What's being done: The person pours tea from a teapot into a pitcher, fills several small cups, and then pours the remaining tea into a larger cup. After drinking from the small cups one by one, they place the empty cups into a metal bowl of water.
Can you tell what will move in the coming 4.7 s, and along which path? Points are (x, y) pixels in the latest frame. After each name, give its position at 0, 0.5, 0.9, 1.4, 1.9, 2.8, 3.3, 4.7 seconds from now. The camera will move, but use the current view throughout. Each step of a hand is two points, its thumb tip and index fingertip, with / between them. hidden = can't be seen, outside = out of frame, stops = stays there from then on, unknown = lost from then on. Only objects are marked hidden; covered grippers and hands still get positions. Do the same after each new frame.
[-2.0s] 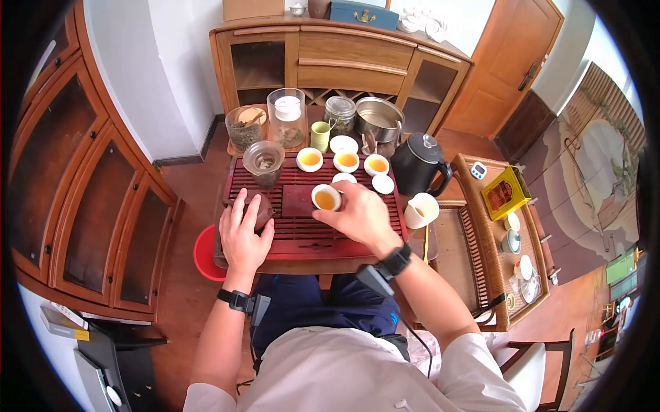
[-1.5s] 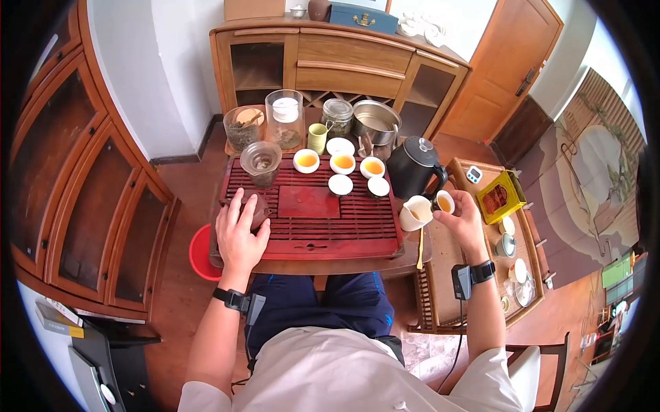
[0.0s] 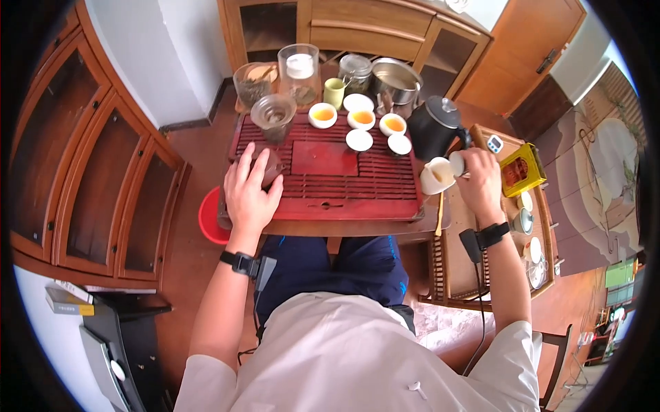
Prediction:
small dark cup with white interior: (459, 164) (433, 136) (322, 133) (317, 138) stops
round white teacup: (393, 126) (393, 126) (393, 126) (392, 123) (390, 120) (460, 167) (459, 170) (456, 148)
right hand: (460, 172)/(462, 155) (423, 148)/(432, 125) (323, 144)/(329, 124) (362, 112)/(383, 99) (381, 131)/(402, 123) (452, 179)/(466, 160) (455, 185)/(465, 156) (449, 155)/(461, 140)

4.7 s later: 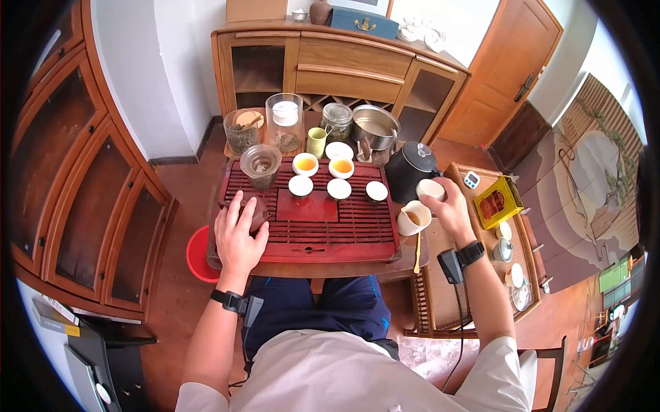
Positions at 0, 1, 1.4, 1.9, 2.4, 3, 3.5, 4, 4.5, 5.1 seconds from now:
round white teacup: (430, 191) hidden hidden (373, 170) stops
round white teacup: (341, 167) (340, 166) (346, 156) (419, 167) (432, 210) (428, 209) (419, 205) (427, 205) (365, 158) (340, 170)
right hand: (423, 198)/(435, 182) (344, 173)/(355, 156) (343, 171)/(356, 154) (416, 182)/(419, 158) (427, 224)/(438, 197) (434, 218)/(427, 194) (427, 218)/(416, 202) (431, 216)/(426, 196) (361, 170)/(372, 148) (326, 168)/(338, 148)

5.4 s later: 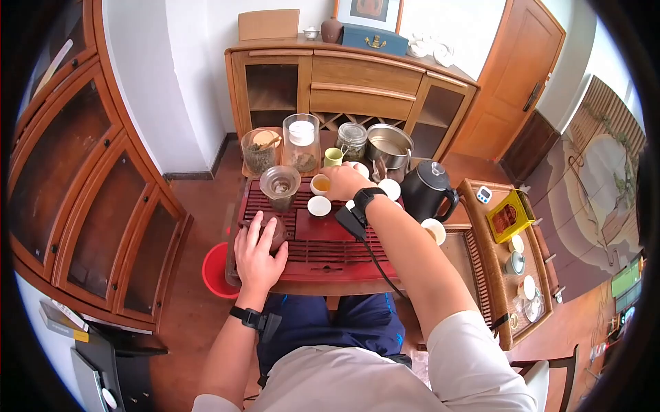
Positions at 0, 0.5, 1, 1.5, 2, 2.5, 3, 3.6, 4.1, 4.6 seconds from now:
round white teacup: (321, 184) (372, 161) (445, 217) (443, 227) (434, 224) (440, 224) (383, 189) (318, 183) stops
right hand: (327, 198)/(325, 178) (368, 178)/(376, 151) (438, 229)/(451, 204) (444, 239)/(446, 213) (443, 231)/(432, 217) (447, 230)/(441, 211) (376, 203)/(388, 177) (320, 195)/(331, 179) (358, 183)/(368, 173) (353, 190)/(361, 175)

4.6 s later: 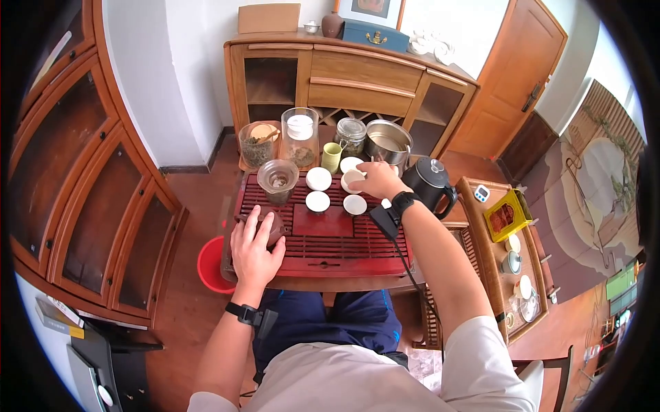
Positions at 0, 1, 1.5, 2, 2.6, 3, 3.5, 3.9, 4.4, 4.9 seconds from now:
brown clay teapot lid: (272, 222) (272, 222) (272, 222) (272, 222) (272, 222) (272, 222) (272, 222) (271, 223) (268, 218) (248, 206)
right hand: (351, 185)/(359, 171) (356, 183)/(368, 172) (338, 183)/(352, 173) (316, 183)/(328, 176) (391, 254)/(398, 237) (433, 273)/(441, 263) (417, 243)/(444, 225) (417, 241)/(441, 223) (424, 242)/(444, 225) (428, 240)/(450, 219)

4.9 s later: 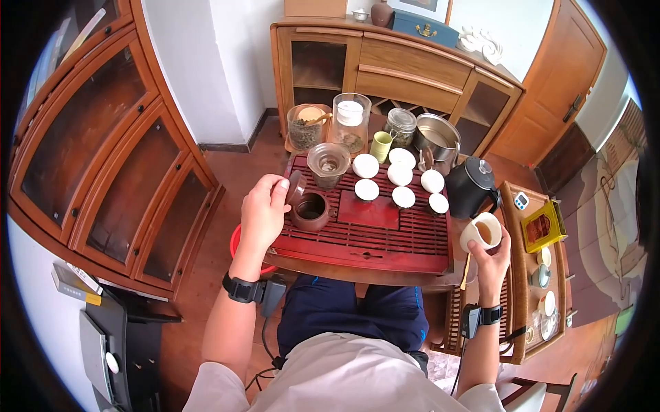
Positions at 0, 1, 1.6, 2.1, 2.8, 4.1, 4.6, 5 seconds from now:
white ceramic pitcher: (481, 234) (387, 224) (383, 222) (354, 203) (342, 197) (340, 191) (336, 189) (332, 190)
brown clay teapot lid: (295, 187) (287, 208) stops
left hand: (285, 180)/(286, 184) (271, 205)/(278, 199) stops
right hand: (471, 242)/(494, 223) (374, 244)/(402, 206) (369, 239)/(399, 205) (343, 221)/(373, 182) (337, 218)/(358, 173) (343, 212)/(347, 165) (343, 209)/(339, 165) (341, 210)/(331, 165)

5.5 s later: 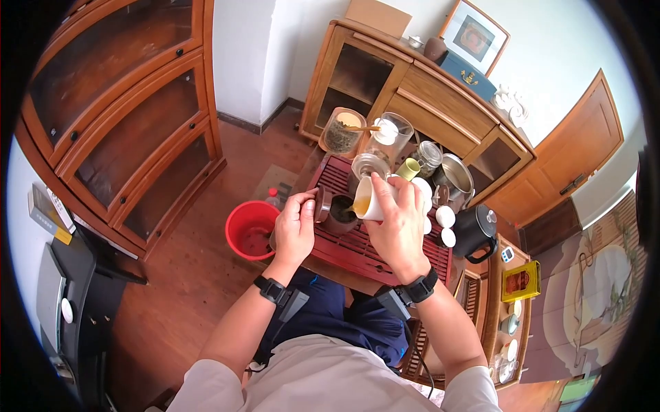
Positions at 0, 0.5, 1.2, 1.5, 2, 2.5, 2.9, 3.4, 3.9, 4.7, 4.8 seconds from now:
white ceramic pitcher: (369, 199) (359, 192) (352, 189) (353, 188) (380, 187) (437, 210) (472, 265) (458, 267) stops
brown clay teapot lid: (322, 204) (321, 204) (320, 204) (320, 204) (319, 204) (320, 204) (316, 204) (315, 203) (331, 204) (352, 212) (353, 213)
left hand: (309, 200)/(313, 194) (310, 200)/(312, 195) (306, 200)/(311, 193) (306, 200)/(311, 193) (306, 199)/(311, 193) (305, 200)/(310, 196) (305, 199)/(310, 194) (305, 197)/(310, 193) (324, 194)/(326, 190) (350, 207)/(343, 199) (351, 209)/(344, 199)
right hand: (375, 218)/(375, 176) (370, 206)/(350, 175) (358, 207)/(338, 182) (359, 206)/(339, 184) (376, 208)/(393, 163) (426, 225)/(457, 198) (467, 268)/(487, 260) (472, 278)/(480, 273) (475, 283)/(466, 283) stops

